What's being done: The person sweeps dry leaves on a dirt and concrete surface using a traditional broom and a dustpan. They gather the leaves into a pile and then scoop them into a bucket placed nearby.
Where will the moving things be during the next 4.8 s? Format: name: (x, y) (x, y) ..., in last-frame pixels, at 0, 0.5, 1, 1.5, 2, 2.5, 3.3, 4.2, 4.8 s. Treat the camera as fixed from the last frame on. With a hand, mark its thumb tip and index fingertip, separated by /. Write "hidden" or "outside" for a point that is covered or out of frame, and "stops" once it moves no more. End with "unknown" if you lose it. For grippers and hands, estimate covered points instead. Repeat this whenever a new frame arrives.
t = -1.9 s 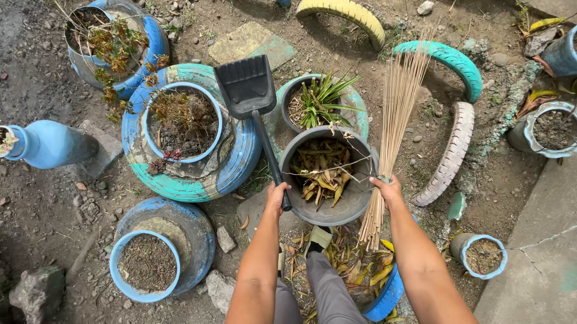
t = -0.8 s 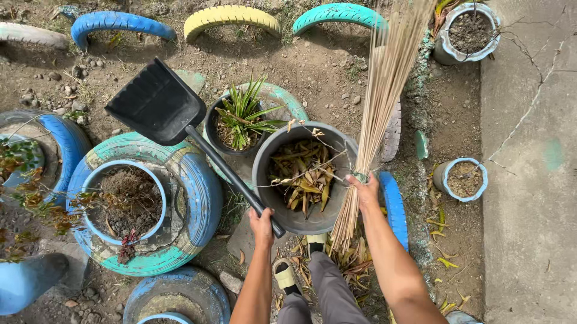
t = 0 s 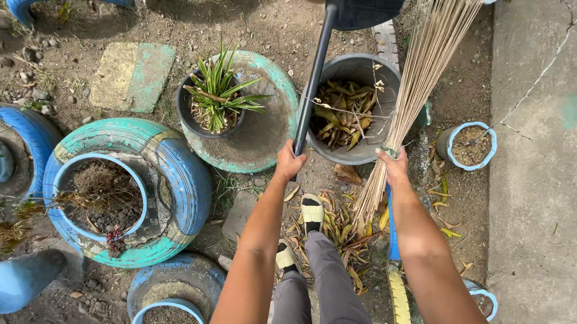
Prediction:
black long-handled dustpan: (347, 14) (293, 41) (319, 150) outside outside outside outside outside outside
stick broom: (410, 103) (482, 135) (448, 316) outside outside outside outside outside outside
gray bucket with dry leaves: (354, 110) (343, 101) stops
left hand: (304, 157)/(296, 148) (290, 220)/(287, 216) outside/(291, 323) outside outside outside outside outside outside
right hand: (376, 149)/(393, 139) (406, 183)/(416, 181) outside/(428, 321) outside outside outside outside outside outside

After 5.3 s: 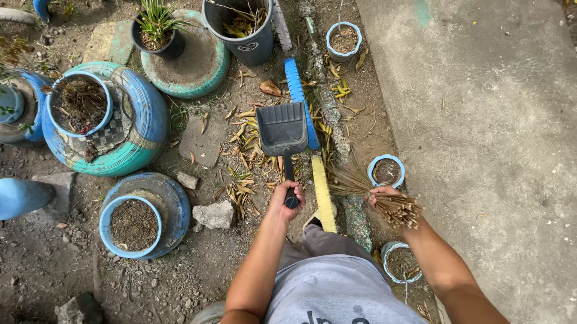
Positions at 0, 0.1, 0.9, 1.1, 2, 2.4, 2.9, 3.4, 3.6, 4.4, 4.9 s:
black long-handled dustpan: (283, 136) (277, 137) (254, 147) (263, 143) (299, 75) (342, 62) (468, 56) outside outside outside outside
stick broom: (374, 195) (360, 182) (359, 162) (377, 166) (378, 153) (412, 146) (504, 170) outside outside outside outside
left hand: (296, 180)/(296, 183) (296, 181)/(295, 184) (284, 180)/(284, 183) (283, 179)/(283, 182) (309, 120)/(307, 124) (332, 107)/(332, 111) (418, 109)/(418, 113) (572, 104)/(571, 114) outside outside (508, 14)/(510, 18)
right hand: (368, 190)/(365, 194) (354, 173)/(351, 177) (363, 166)/(357, 170) (378, 169)/(371, 174) (376, 152)/(368, 151) (412, 137)/(403, 135) (513, 161)/(501, 153) outside outside outside outside

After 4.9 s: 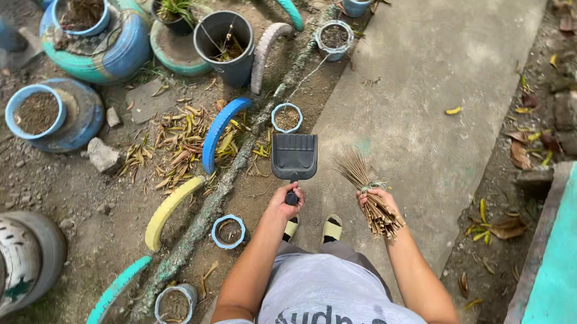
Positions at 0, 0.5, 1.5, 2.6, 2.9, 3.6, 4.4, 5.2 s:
black long-handled dustpan: (294, 161) (230, 192) (195, 179) (197, 171) (199, 161) (181, 185) (202, 216) (211, 219)
stick broom: (370, 193) (316, 166) (276, 151) (281, 139) (268, 143) (260, 147) (270, 160) (275, 174)
left hand: (297, 184)/(297, 188) (257, 214)/(259, 215) (224, 206)/(227, 207) (228, 190)/(231, 192) (225, 186)/(228, 187) (219, 201)/(222, 202) (244, 217)/(249, 217) (247, 217)/(252, 218)
right hand: (369, 191)/(360, 192) (309, 162)/(309, 166) (283, 156)/(282, 162) (286, 141)/(286, 146) (266, 147)/(266, 153) (272, 144)/(267, 151) (276, 163)/(278, 169) (280, 175)/(287, 177)

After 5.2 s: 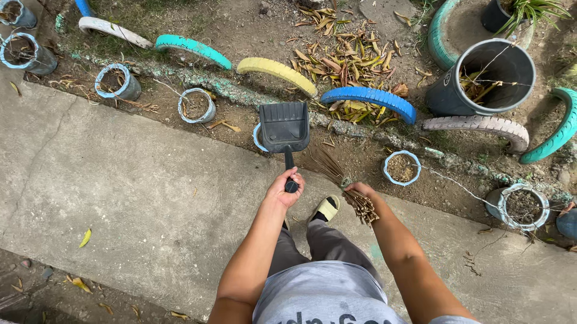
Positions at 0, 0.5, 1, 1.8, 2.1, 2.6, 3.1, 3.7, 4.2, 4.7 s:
black long-handled dustpan: (285, 134) (297, 134) (313, 135) (341, 129) (337, 135) (368, 104) (426, 94) (417, 82) (414, 84) (372, 87)
stick broom: (344, 184) (360, 190) (380, 181) (381, 169) (395, 172) (432, 184) (512, 158) (502, 171) (473, 156) (452, 150)
left hand: (295, 169)/(295, 174) (301, 171)/(302, 176) (308, 170)/(308, 175) (324, 170)/(323, 176) (326, 168)/(325, 173) (355, 139)/(351, 144) (396, 124)/(393, 128) (407, 116)/(404, 122) (400, 118)/(398, 123) (374, 123)/(372, 129)
right hand: (345, 190)/(344, 196) (357, 198)/(356, 204) (376, 179)/(372, 180) (375, 183)/(372, 182) (392, 170)/(387, 170) (431, 193)/(423, 190) (522, 159)/(510, 152) (502, 175)/(491, 174) (474, 160)/(469, 164) (453, 157)/(450, 161)

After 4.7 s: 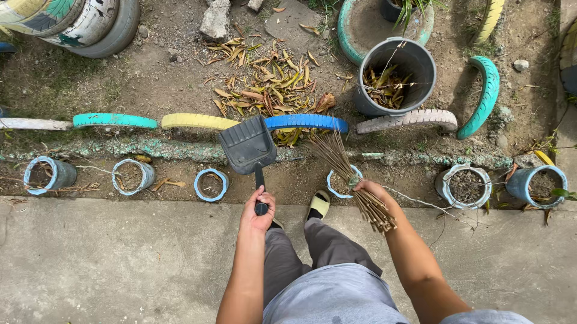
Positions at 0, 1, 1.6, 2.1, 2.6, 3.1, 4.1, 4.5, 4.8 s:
black long-handled dustpan: (250, 151) (253, 149) (221, 174) (204, 179) (198, 186) (203, 183) (179, 190) (168, 196) (160, 203)
stick broom: (353, 181) (336, 177) (302, 167) (287, 174) (281, 174) (290, 182) (261, 186) (211, 166) (215, 182)
left hand: (261, 187)/(262, 192) (266, 182)/(267, 186) (239, 197)/(241, 201) (221, 208)/(224, 212) (215, 214)/(217, 218) (219, 214)/(221, 217) (196, 219)/(200, 222) (183, 228)/(186, 233) (179, 227)/(182, 231)
right hand: (356, 189)/(355, 192) (331, 185)/(332, 186) (301, 163)/(296, 165) (286, 181)/(286, 180) (278, 185)/(284, 175) (290, 197)/(297, 180) (262, 193)/(260, 197) (213, 165)/(206, 170) (217, 181)/(211, 187)

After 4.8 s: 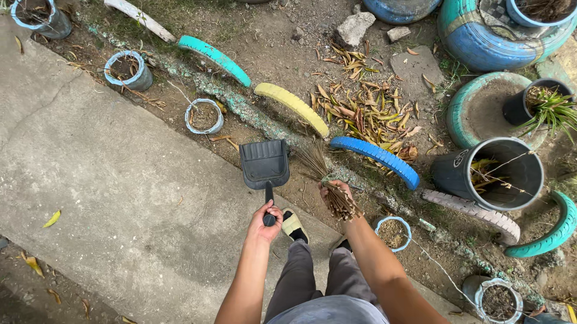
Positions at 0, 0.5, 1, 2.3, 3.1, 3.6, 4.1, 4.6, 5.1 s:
black long-handled dustpan: (265, 169) (262, 163) (275, 164) (85, 196) (105, 148) (121, 143) (108, 150) (156, 145) (121, 118)
stick broom: (328, 180) (358, 195) (364, 193) (194, 175) (186, 159) (188, 168) (216, 158) (233, 194) (165, 180)
left hand: (270, 201)/(270, 205) (270, 199)/(270, 203) (288, 195)/(287, 199) (136, 220)/(142, 220) (125, 178)/(126, 182) (129, 174)/(130, 178) (130, 181)/(131, 185) (147, 170)/(149, 175) (96, 150)/(102, 158)
right hand: (330, 180)/(321, 182) (367, 192)/(356, 189) (377, 192)/(367, 191) (189, 175)/(186, 182) (183, 163)/(179, 168) (182, 165)/(181, 167) (219, 163)/(213, 158) (230, 199)/(225, 194) (163, 172)/(156, 175)

